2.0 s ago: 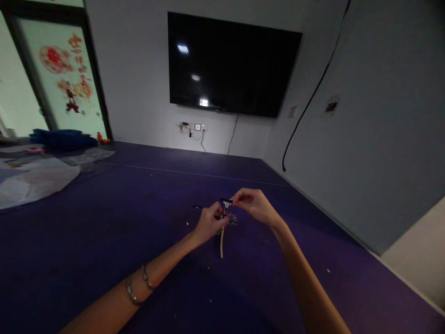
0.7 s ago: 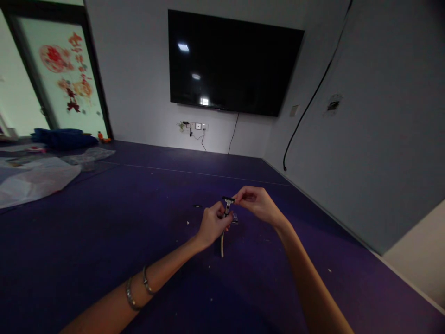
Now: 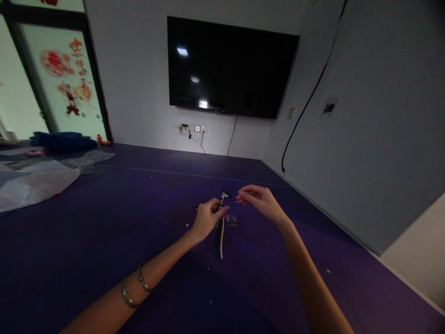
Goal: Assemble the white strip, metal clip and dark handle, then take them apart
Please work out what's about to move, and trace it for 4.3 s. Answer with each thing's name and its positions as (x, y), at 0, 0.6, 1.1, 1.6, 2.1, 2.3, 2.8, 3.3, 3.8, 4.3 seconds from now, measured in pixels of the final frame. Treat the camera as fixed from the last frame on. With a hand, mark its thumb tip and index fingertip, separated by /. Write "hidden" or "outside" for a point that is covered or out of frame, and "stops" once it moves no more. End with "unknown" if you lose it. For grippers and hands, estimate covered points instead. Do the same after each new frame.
dark-handled razor: (221, 205) (215, 203) (211, 204) (212, 225) (210, 227) (209, 228) (212, 232) stops
left hand: (228, 207)/(225, 208) (221, 196)/(224, 197) (221, 196)/(224, 199) (200, 192)/(199, 196) (198, 193)/(199, 196) (195, 192)/(198, 194) (190, 201)/(192, 199) (194, 208)/(195, 205) stops
right hand: (241, 194)/(238, 195) (223, 211)/(222, 216) (212, 212)/(214, 221) (214, 228)/(221, 236) (214, 230)/(215, 232) (213, 232)/(214, 235) (234, 217)/(236, 223) (252, 223)/(254, 218) stops

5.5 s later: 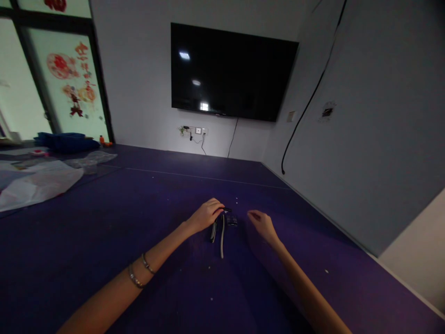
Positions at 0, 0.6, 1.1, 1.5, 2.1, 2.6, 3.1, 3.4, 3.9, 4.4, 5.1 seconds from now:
dark-handled razor: (213, 230) (213, 230) (213, 230) (213, 230) (213, 230) (213, 230) (213, 230) (213, 230) (213, 230) (214, 226) (211, 221)
small dark razor cartridge: (226, 210) (229, 214) (232, 216) (233, 218) (233, 218) (233, 219) hidden hidden hidden hidden hidden
left hand: (223, 210)/(226, 209) (226, 215)/(229, 214) (229, 225)/(229, 207) (231, 226)/(233, 209) (232, 226)/(233, 215) (231, 227)/(232, 221) (232, 226)/(235, 212) (230, 215)/(232, 208) (223, 214)/(220, 214) (219, 231)/(212, 233) (213, 225)/(209, 230)
right hand: (248, 215)/(246, 214) (234, 215)/(232, 215) (237, 215)/(235, 216) (237, 216)/(233, 217) (237, 218)/(233, 220) (236, 219)/(233, 220) (242, 214)/(238, 213) (247, 218)/(244, 213) (246, 219)/(245, 214) (246, 219)/(245, 214) (249, 216)/(247, 210)

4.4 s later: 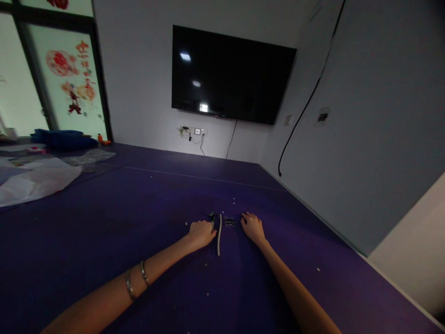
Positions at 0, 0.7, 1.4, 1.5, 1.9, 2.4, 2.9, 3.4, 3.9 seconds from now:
dark-handled razor: (212, 224) (209, 218) (214, 216) (214, 217) (246, 222) (279, 234) stops
curved white strip: (219, 235) (219, 235) (219, 235) (219, 235) (219, 235) (220, 233) (219, 232) (218, 225) (229, 220)
left hand: (216, 230)/(210, 232) (211, 224)/(206, 229) (215, 223)/(211, 225) (217, 224)/(212, 226) (220, 229)/(211, 234) (223, 235)/(215, 240) (220, 236)/(216, 240) (218, 230)/(215, 235) (227, 231)/(223, 233)
right hand: (243, 219)/(242, 214) (246, 216)/(244, 210) (214, 215)/(217, 213) (214, 217)/(217, 214) (244, 218)/(244, 217) (278, 230)/(276, 231) (278, 232)/(277, 236) (271, 225)/(267, 224) (228, 215)/(229, 214)

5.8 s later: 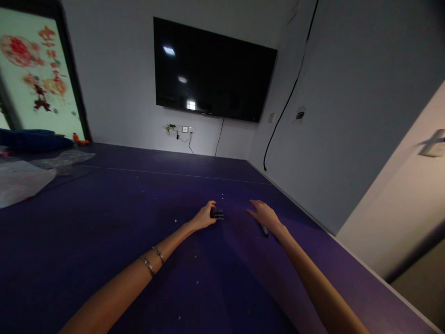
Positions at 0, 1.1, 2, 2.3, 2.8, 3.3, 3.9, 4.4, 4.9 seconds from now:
metal clip-like blade holder: (218, 213) (279, 217) (278, 224) stops
left hand: (216, 220)/(218, 204) (205, 222)/(207, 213) (205, 222)/(207, 215) (202, 218)/(205, 212) (182, 213)/(183, 208) stops
right hand: (249, 211)/(248, 203) (282, 222)/(276, 208) (283, 226)/(275, 209) (265, 215)/(262, 200) (233, 224)/(233, 215) (233, 225)/(232, 218) (234, 226)/(232, 218) (257, 218)/(254, 215) (266, 229)/(264, 231)

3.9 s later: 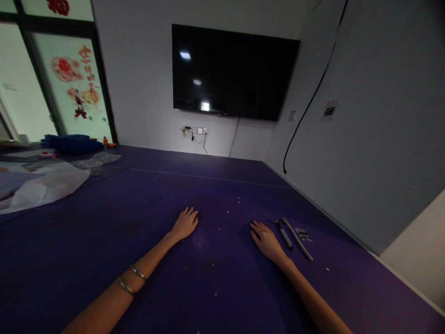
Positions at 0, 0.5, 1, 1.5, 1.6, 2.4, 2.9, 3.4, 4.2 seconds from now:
dark-handled razor: (285, 236) (285, 236) (284, 233) (284, 234) (284, 233) (239, 215) (229, 221) (211, 219) (212, 218)
left hand: (197, 219)/(198, 212) (197, 218)/(198, 212) (197, 218)/(198, 211) (197, 217)/(198, 211) (197, 215)/(198, 210) (247, 215)/(241, 226) (230, 216)/(227, 222) (212, 217)/(209, 219) (215, 221)/(209, 221)
right hand: (252, 233)/(250, 224) (279, 226)/(275, 222) (289, 239)/(286, 241) (288, 240)/(285, 242) (287, 239)/(285, 241) (248, 227)/(245, 228) (244, 228)/(244, 230) (285, 234)/(282, 238) (297, 236)/(295, 233)

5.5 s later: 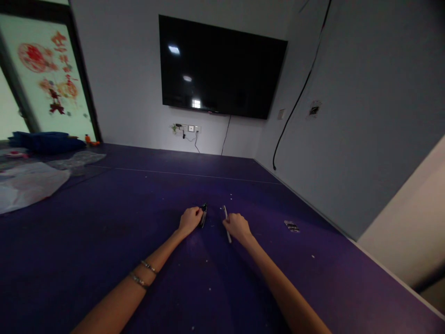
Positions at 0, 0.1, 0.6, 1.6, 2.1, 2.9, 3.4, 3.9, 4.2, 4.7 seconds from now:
curved white strip: (227, 225) (221, 223) (216, 222) stops
metal clip-like blade holder: (292, 226) (292, 226) (292, 226) (291, 225) (279, 219) (229, 215) stops
left hand: (201, 210)/(201, 216) (201, 210)/(201, 216) (201, 210)/(200, 217) (201, 209)/(199, 217) (201, 210)/(200, 217) (201, 210)/(200, 218) (201, 210)/(200, 218) (200, 208)/(199, 215) (193, 207)/(191, 203) (191, 211)/(188, 205)
right hand: (227, 220)/(229, 223) (221, 219)/(223, 221) (214, 216)/(218, 220) (297, 230)/(284, 221) (282, 225)/(274, 215) (228, 221)/(224, 208) (229, 222)/(222, 210) (230, 215)/(227, 205) (243, 217)/(241, 210) (245, 219)/(243, 214)

